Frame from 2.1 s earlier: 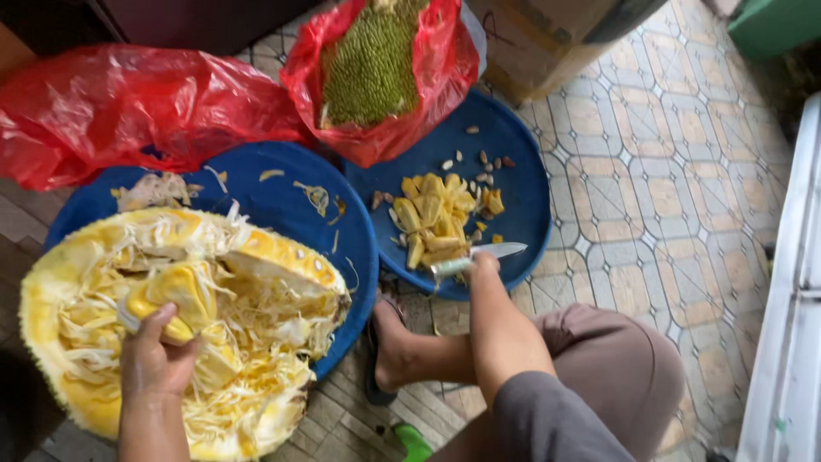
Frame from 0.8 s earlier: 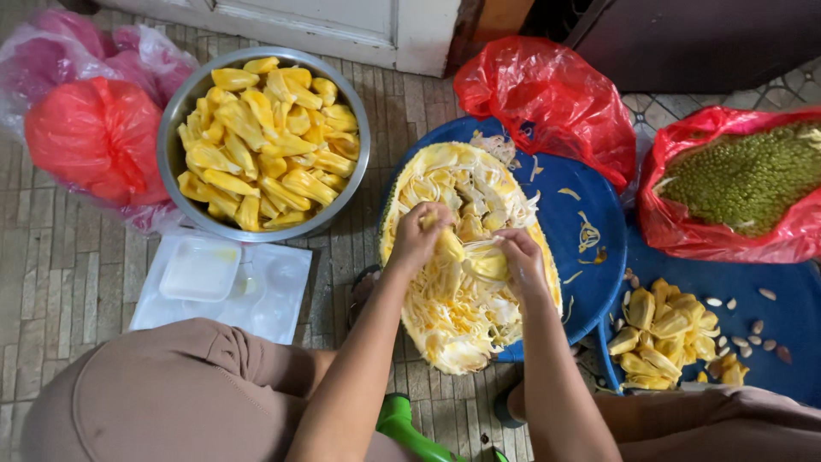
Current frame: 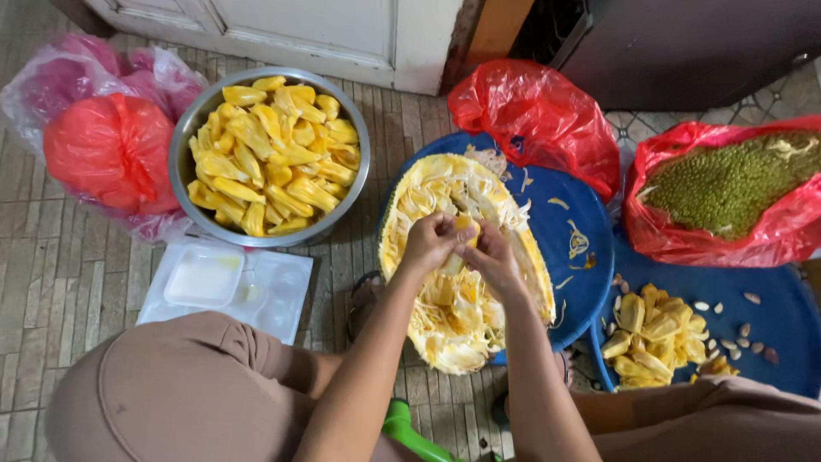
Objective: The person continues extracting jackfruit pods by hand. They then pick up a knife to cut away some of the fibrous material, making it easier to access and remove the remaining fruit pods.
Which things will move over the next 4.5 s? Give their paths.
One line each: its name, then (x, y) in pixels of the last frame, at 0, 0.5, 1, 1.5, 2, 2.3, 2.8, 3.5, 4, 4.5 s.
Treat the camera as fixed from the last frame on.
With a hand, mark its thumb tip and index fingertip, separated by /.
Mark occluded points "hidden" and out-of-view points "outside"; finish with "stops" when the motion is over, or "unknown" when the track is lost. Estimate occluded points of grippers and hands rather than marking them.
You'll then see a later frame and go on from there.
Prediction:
cluster of yellow jackfruit pods: (464, 235) (493, 235) (458, 233) (473, 228) (436, 225) (452, 229) (486, 230) (470, 213) (485, 230) (488, 222)
left hand: (478, 244)/(464, 239) (505, 258)/(489, 239) (451, 206)/(449, 212) (476, 252)/(486, 218) (432, 211)/(429, 206) (452, 222)/(463, 213) (505, 246)/(491, 241) (479, 227)/(460, 204) (484, 232)/(475, 234) (505, 223)/(493, 215)
right hand: (459, 260)/(466, 240) (498, 241)/(503, 231) (541, 225)/(537, 235) (467, 245)/(475, 241) (501, 250)/(498, 246) (473, 239)/(480, 220) (529, 216)/(504, 199) (481, 232)/(491, 220) (503, 249)/(500, 232) (503, 217)/(500, 216)

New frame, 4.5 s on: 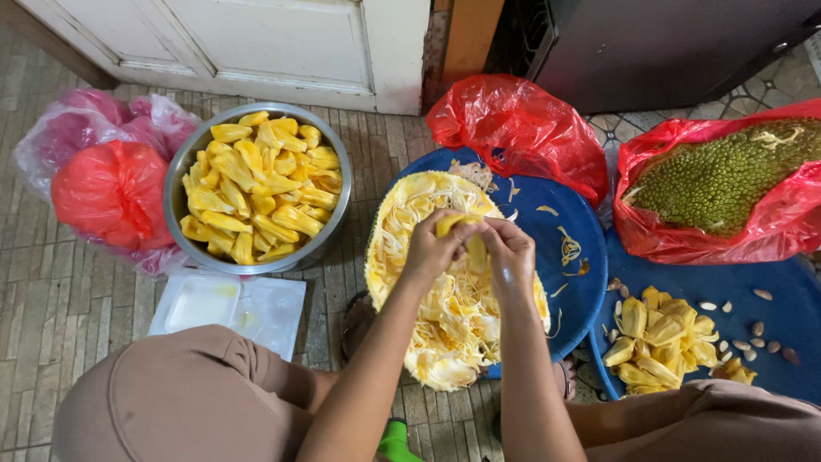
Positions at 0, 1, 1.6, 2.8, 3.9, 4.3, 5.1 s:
cluster of yellow jackfruit pods: (464, 234) (440, 228) (447, 238) (368, 223) hidden hidden hidden
yellow jackfruit pod: hidden hidden hidden hidden (461, 304) (477, 254) (512, 262)
left hand: (478, 234)/(469, 227) (454, 229)/(447, 216) (447, 224)/(451, 217) (378, 194)/(376, 198) (326, 143)/(329, 147) (491, 279)/(475, 265) (443, 260)/(444, 230)
right hand: (478, 228)/(476, 227) (459, 232)/(459, 227) (497, 239)/(494, 245) (453, 231)/(445, 245) (463, 318)/(456, 303) (481, 278)/(486, 256) (520, 270)/(523, 259)

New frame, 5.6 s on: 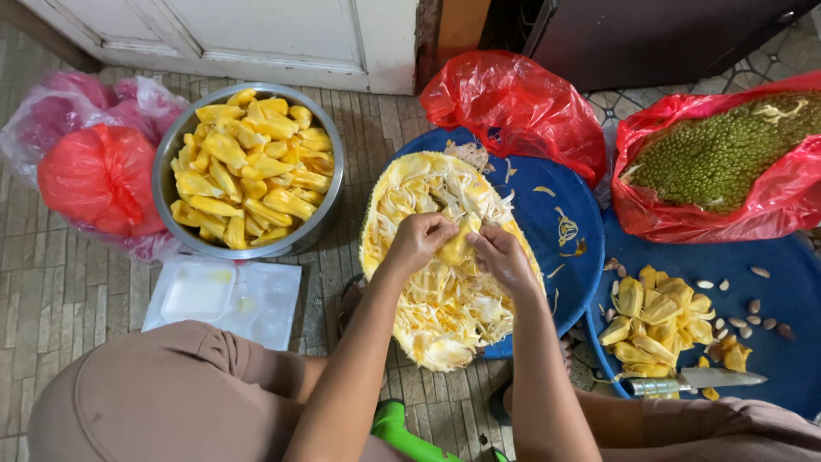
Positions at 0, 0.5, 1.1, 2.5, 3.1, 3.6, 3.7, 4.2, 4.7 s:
yellow jackfruit pod: (458, 241) (455, 243) (470, 237) (481, 234) (495, 250) (483, 224) (484, 225) (510, 218) (475, 227)
left hand: (461, 232)/(459, 239) (452, 236)/(452, 243) (484, 240)/(473, 243) (489, 255)/(475, 251) (449, 225)/(459, 221) (472, 243)/(482, 242) (468, 233)/(480, 235) (464, 217)/(475, 222) (487, 250)/(474, 223)
right hand: (472, 240)/(476, 255) (468, 247)/(493, 235) (476, 230)/(481, 233) (488, 249)/(490, 248) (496, 266)/(499, 263) (490, 229)/(491, 233) (498, 228)/(498, 231) (522, 215)/(510, 213) (475, 236)/(477, 242)

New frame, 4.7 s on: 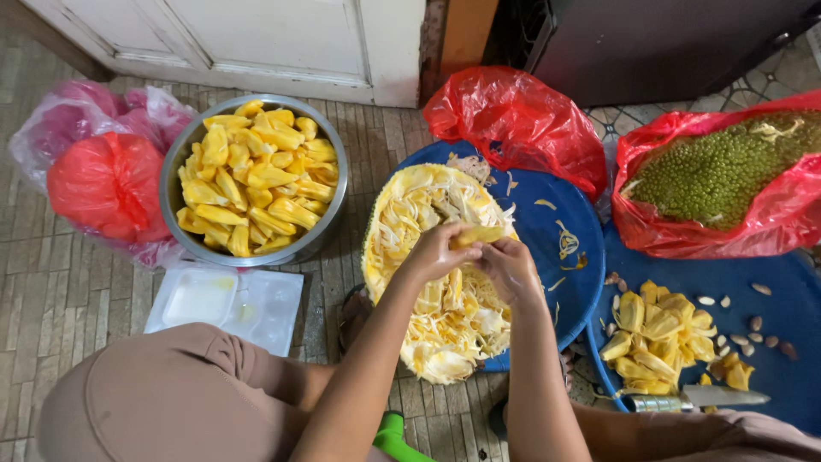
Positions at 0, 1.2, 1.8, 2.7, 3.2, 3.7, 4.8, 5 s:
pale fibrous jackfruit pod: hidden (478, 268) (467, 252) (466, 227) (465, 239) (451, 244) (460, 235) (469, 238)
left hand: (489, 258)/(476, 231) (473, 276)/(474, 272) (468, 267)/(464, 268) (468, 245)/(460, 247) (470, 255)/(453, 253) (457, 256)/(452, 250) (452, 243)/(447, 228) (467, 254)/(438, 244)
right hand: (477, 245)/(479, 251) (479, 276)/(482, 260) (478, 258)/(480, 237) (468, 261)/(484, 230) (466, 263)/(474, 255) (447, 270)/(453, 251) (461, 255)/(472, 224) (455, 249)/(466, 260)

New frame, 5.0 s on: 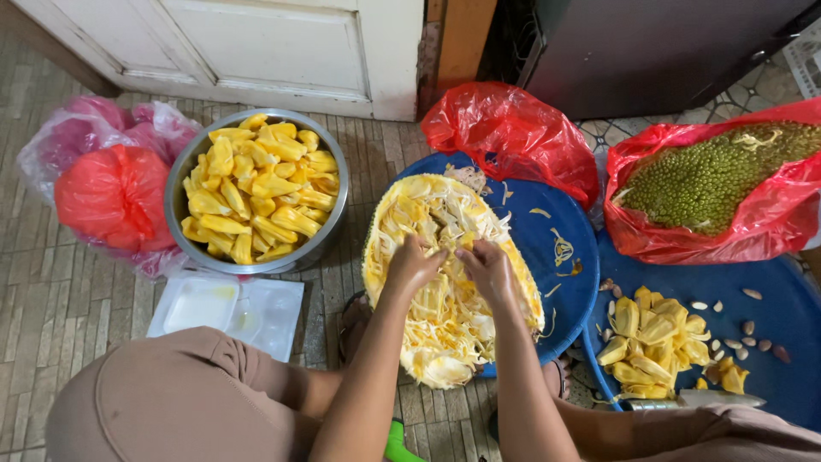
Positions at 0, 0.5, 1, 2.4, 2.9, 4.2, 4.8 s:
pale fibrous jackfruit pod: (464, 246) (473, 253) (500, 234) hidden hidden hidden hidden
yellow jackfruit pod: hidden hidden hidden hidden (462, 279) (461, 264) (463, 255)
left hand: (462, 261)/(435, 252) (426, 240)/(408, 230) (421, 269)/(422, 260) (415, 197)/(413, 200) (464, 274)/(460, 265) (478, 285)/(473, 257) (483, 283)/(473, 253)
right hand: (450, 257)/(462, 268) (460, 276)/(461, 258) (499, 238)/(494, 227) (462, 282)/(465, 265) (473, 285)/(477, 286) (470, 271)/(467, 259) (462, 270)/(474, 258)

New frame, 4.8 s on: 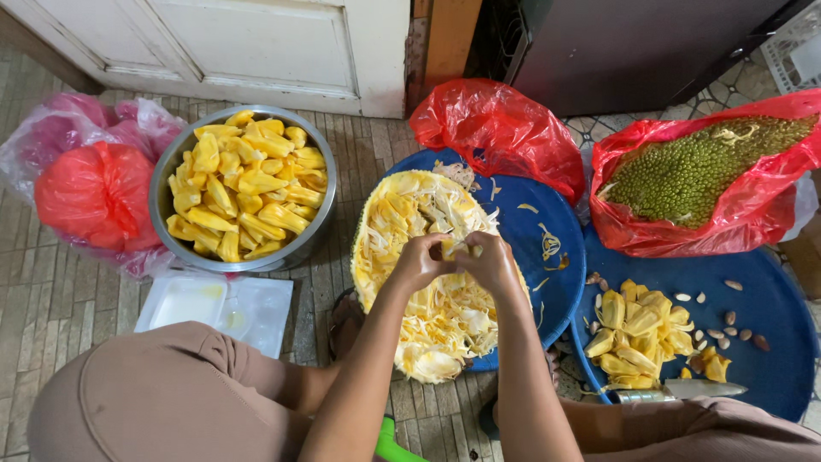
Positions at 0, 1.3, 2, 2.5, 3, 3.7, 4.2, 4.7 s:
yellow jackfruit pod: (453, 249) (442, 245) (440, 244) (444, 246) (444, 242) (434, 242) (441, 224) (370, 212)
left hand: (473, 277)/(463, 247) (454, 254)/(443, 240) (458, 269)/(446, 258) (458, 269)/(445, 260) (443, 259)/(451, 243) (437, 229)/(447, 231) (450, 238)/(448, 206) (362, 202)/(362, 195)
right hand: (452, 264)/(463, 253) (450, 272)/(455, 271) (452, 260)/(459, 258) (472, 247)/(462, 236) (470, 244)/(470, 241) (452, 244)/(466, 245) (460, 236)/(464, 234) (496, 261)/(492, 257)

